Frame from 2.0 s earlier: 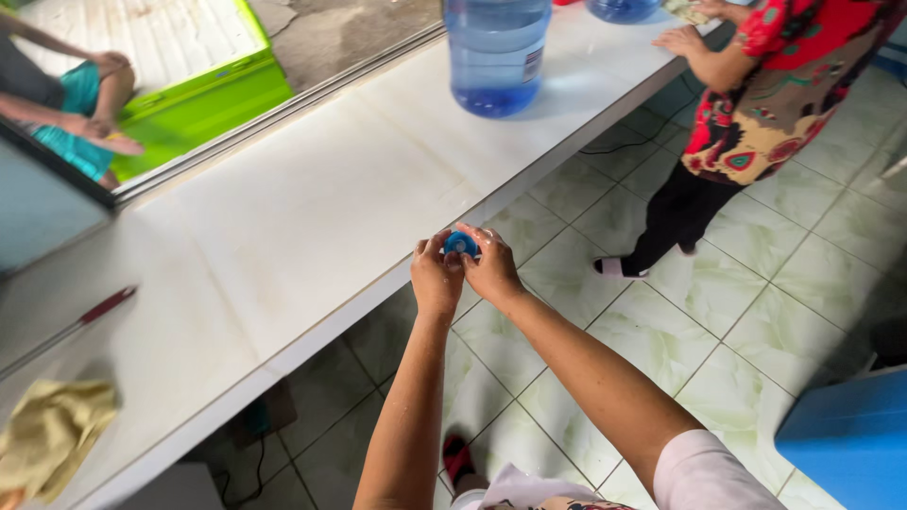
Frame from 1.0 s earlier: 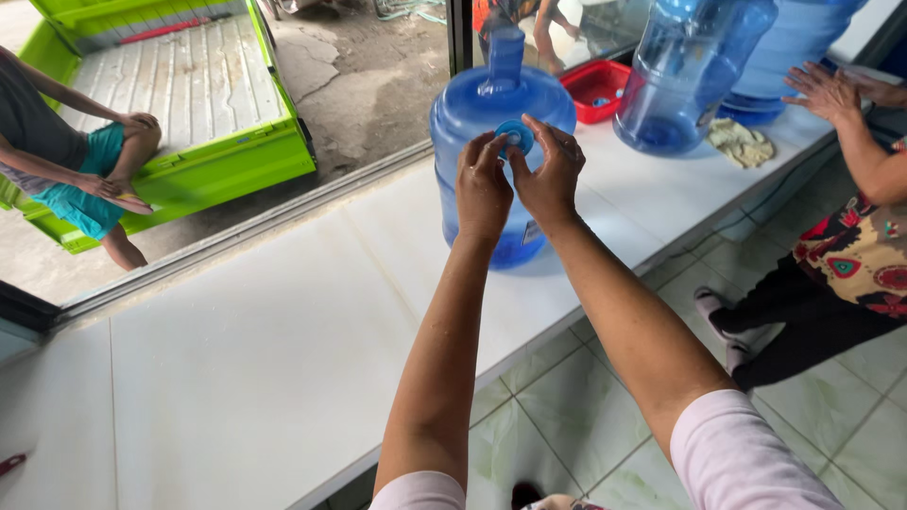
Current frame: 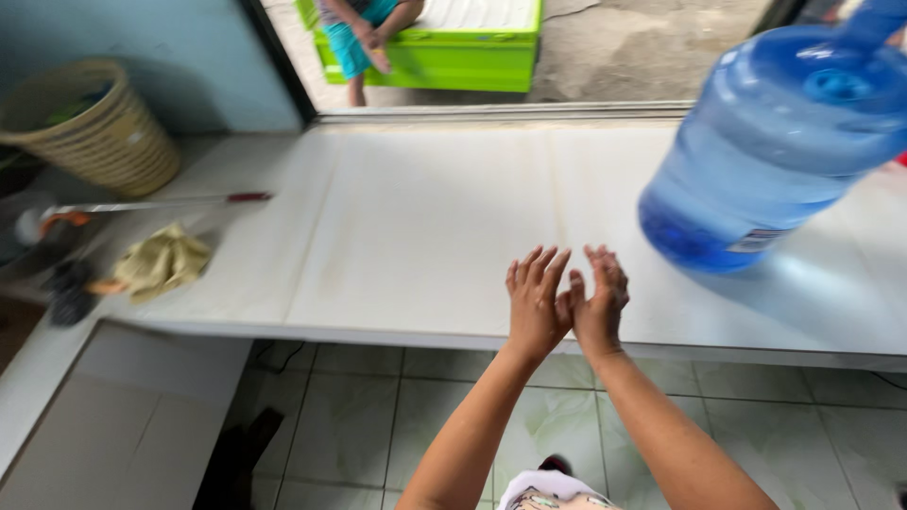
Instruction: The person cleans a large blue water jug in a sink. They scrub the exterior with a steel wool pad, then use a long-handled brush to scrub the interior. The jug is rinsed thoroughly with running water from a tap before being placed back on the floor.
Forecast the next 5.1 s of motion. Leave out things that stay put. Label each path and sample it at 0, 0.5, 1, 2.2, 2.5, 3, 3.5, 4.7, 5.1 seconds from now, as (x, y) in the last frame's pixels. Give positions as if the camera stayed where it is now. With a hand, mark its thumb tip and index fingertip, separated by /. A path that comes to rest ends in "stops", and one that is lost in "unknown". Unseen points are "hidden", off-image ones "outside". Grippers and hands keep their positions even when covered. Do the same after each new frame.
left hand: (565, 289)/(567, 253) outside outside outside outside outside outside outside outside
right hand: (576, 275)/(589, 248) outside outside outside outside outside outside outside outside

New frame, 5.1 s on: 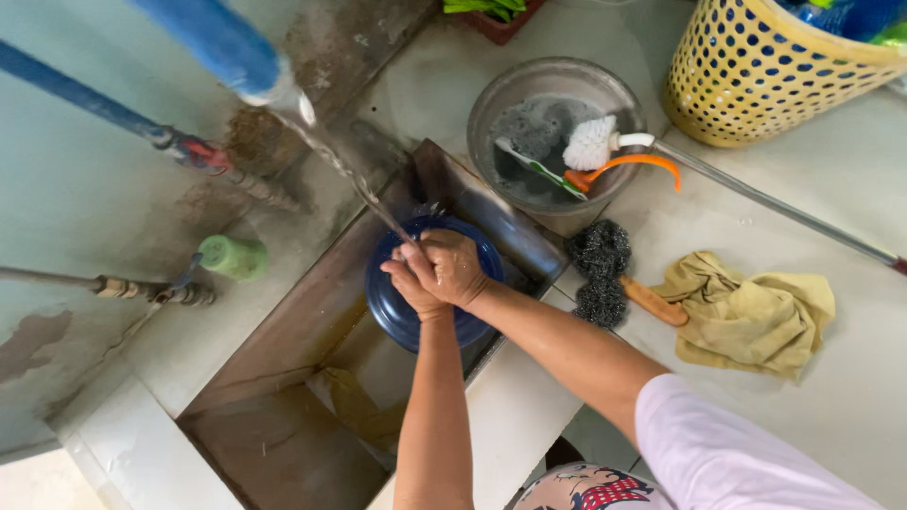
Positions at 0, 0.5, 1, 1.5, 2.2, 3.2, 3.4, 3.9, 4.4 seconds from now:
large dark blue water jug: (434, 283) (438, 272) (450, 268) (433, 287) (398, 311) (353, 326) (367, 325) (373, 335) (383, 333)
light blue jug cap: hidden (621, 209) (683, 158) stops
steel wool pad: (601, 272) (601, 272) (601, 272) (530, 153) (522, 146) (352, 326) (341, 283) (423, 270) (399, 264)
left hand: (395, 255)/(421, 251) (468, 237)/(440, 225) (422, 250)/(399, 243) (403, 269)/(375, 261) (318, 316)/(311, 332) (292, 329)/(277, 343) (319, 324)/(304, 329) (293, 364)/(294, 370) (293, 387)/(300, 403)
right hand: (400, 247)/(412, 253) (591, 189)/(609, 208) (612, 222)/(621, 211) (534, 197)/(521, 171) (489, 142)/(482, 122) (336, 325)/(328, 325) (333, 297)/(328, 294) (378, 266)/(385, 260) (385, 286)/(380, 275)

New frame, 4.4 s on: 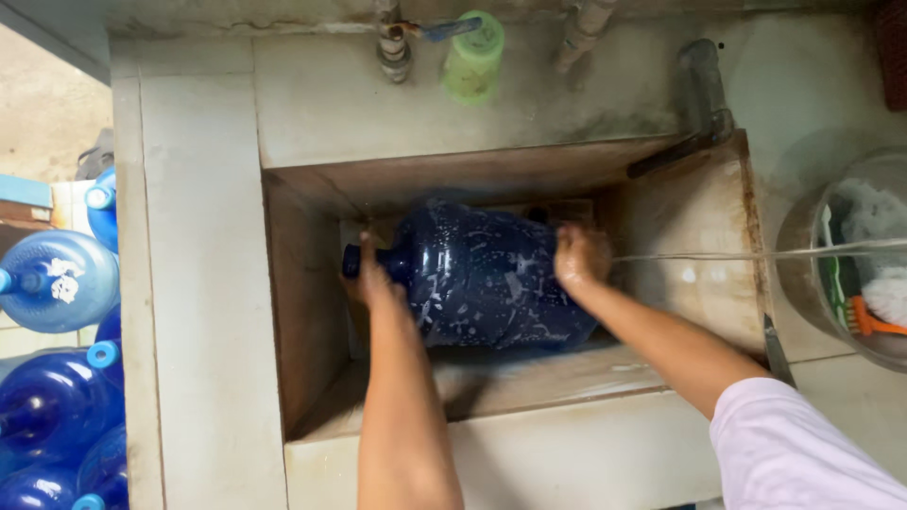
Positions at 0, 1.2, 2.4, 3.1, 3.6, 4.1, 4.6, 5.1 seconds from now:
large dark blue water jug: (485, 276) (494, 276) (477, 265) (510, 281) (512, 272) (491, 274) (470, 300) (482, 286)
steel wool pad: (561, 238) (505, 200) (570, 237) (501, 220) (516, 188) (563, 237) (557, 245) (609, 300)
left hand: (372, 241)/(353, 254) (411, 238)/(389, 231) (372, 226)/(369, 232) (440, 236)/(423, 224) (447, 241)/(430, 225) (371, 251)/(369, 254) (351, 270)/(353, 284) (359, 256)/(363, 259)
right hand: (540, 246)/(542, 232) (509, 214)/(516, 212) (535, 255)/(539, 237) (491, 239)/(503, 234) (497, 206)/(508, 203) (552, 261)/(558, 237) (555, 256)/(555, 247) (587, 250)/(586, 253)

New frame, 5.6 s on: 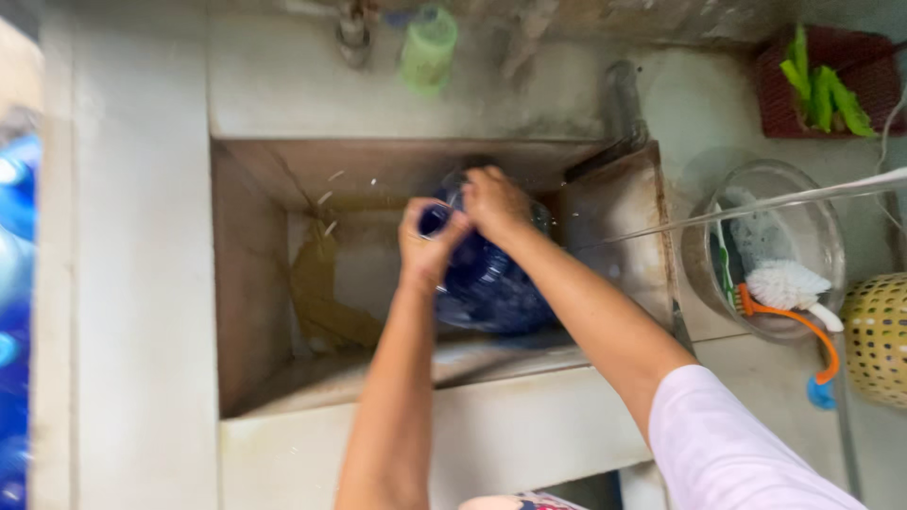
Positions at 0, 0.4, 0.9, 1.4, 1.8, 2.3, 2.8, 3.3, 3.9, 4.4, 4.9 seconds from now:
large dark blue water jug: (492, 266) (554, 265) (600, 282) (590, 289) (599, 295) (599, 288) (595, 288) (597, 292) (587, 290) (575, 286) (628, 301)
steel wool pad: (479, 170) (604, 213) (857, 238) (850, 254) stops
long metal bottle brush with white head and red grip: (846, 425) (846, 425) (846, 425) (846, 425) (851, 439) (853, 395) outside outside outside outside (674, 318)
left hand: (464, 208)/(445, 206) (593, 220)/(579, 210) (646, 245)/(628, 229) (626, 253)/(617, 231) (641, 259)/(629, 256) (637, 257)/(625, 255) (617, 287)/(616, 243) (621, 308)/(626, 270) (619, 308)/(622, 268) (622, 309)/(626, 270) (657, 323)/(664, 284)
right hand: (464, 197)/(464, 189) (591, 247)/(592, 224) (778, 226)/(775, 226) (645, 217)/(629, 213) (862, 318)/(866, 306) (899, 392)/(906, 373) (810, 449)/(812, 413) (905, 426)/(896, 397) (861, 424)/(851, 389) (709, 365)/(718, 350) (804, 436)/(832, 413)

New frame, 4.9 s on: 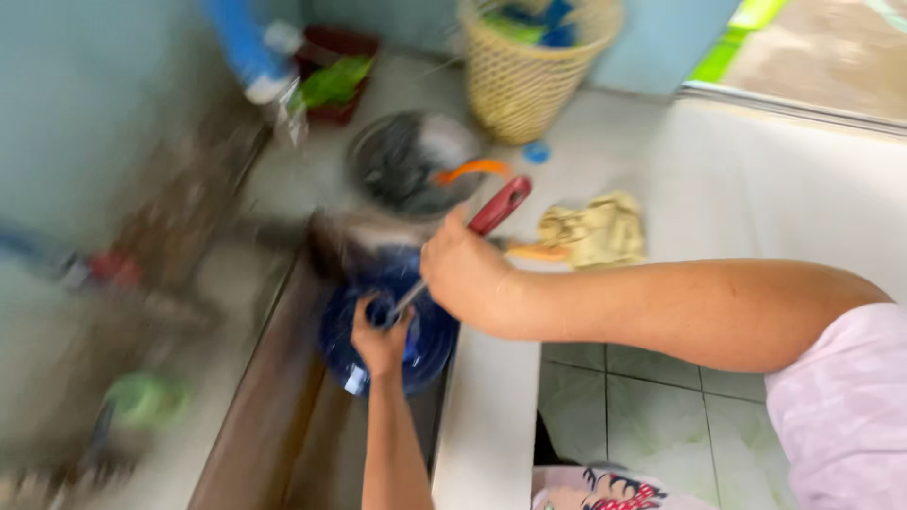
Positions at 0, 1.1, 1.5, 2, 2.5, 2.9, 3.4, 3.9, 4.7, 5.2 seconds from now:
large dark blue water jug: (390, 323) (628, 508) outside outside outside outside outside outside outside outside
long metal bottle brush with white head and red grip: (418, 288) (731, 509) outside outside outside outside outside outside outside outside
left hand: (413, 305)/(384, 295) (761, 479)/(771, 473) outside outside outside outside outside outside outside outside
right hand: (459, 282)/(452, 259) outside outside outside outside outside outside outside outside outside

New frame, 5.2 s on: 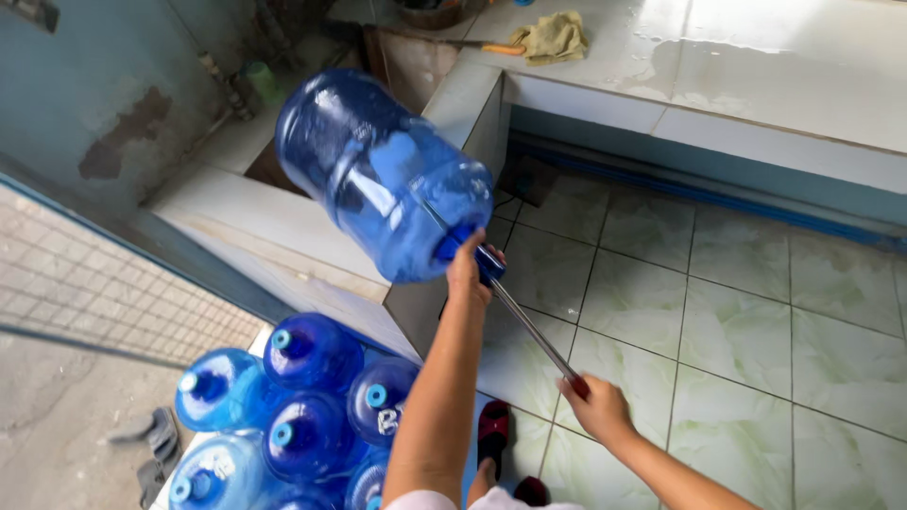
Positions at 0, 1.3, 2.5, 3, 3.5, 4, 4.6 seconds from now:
large dark blue water jug: (385, 176) (430, 153) (440, 158) (419, 151) (416, 153) (405, 154) (412, 159)
long metal bottle brush with white head and red grip: (486, 276) (512, 244) (519, 280) (504, 269) (486, 237) (524, 249) (605, 244)
left hand: (482, 231)/(482, 238) (521, 228)/(527, 233) (512, 237)/(516, 240) (504, 223)/(507, 226) (499, 218)/(501, 222) (500, 204)/(498, 209) (517, 191)/(512, 203)
right hand: (543, 366)/(564, 381) (570, 367)/(588, 383) (555, 384)/(567, 406) (548, 382)/(563, 405) (537, 368)/(554, 390) (649, 361)/(664, 373) (740, 263)/(770, 289)

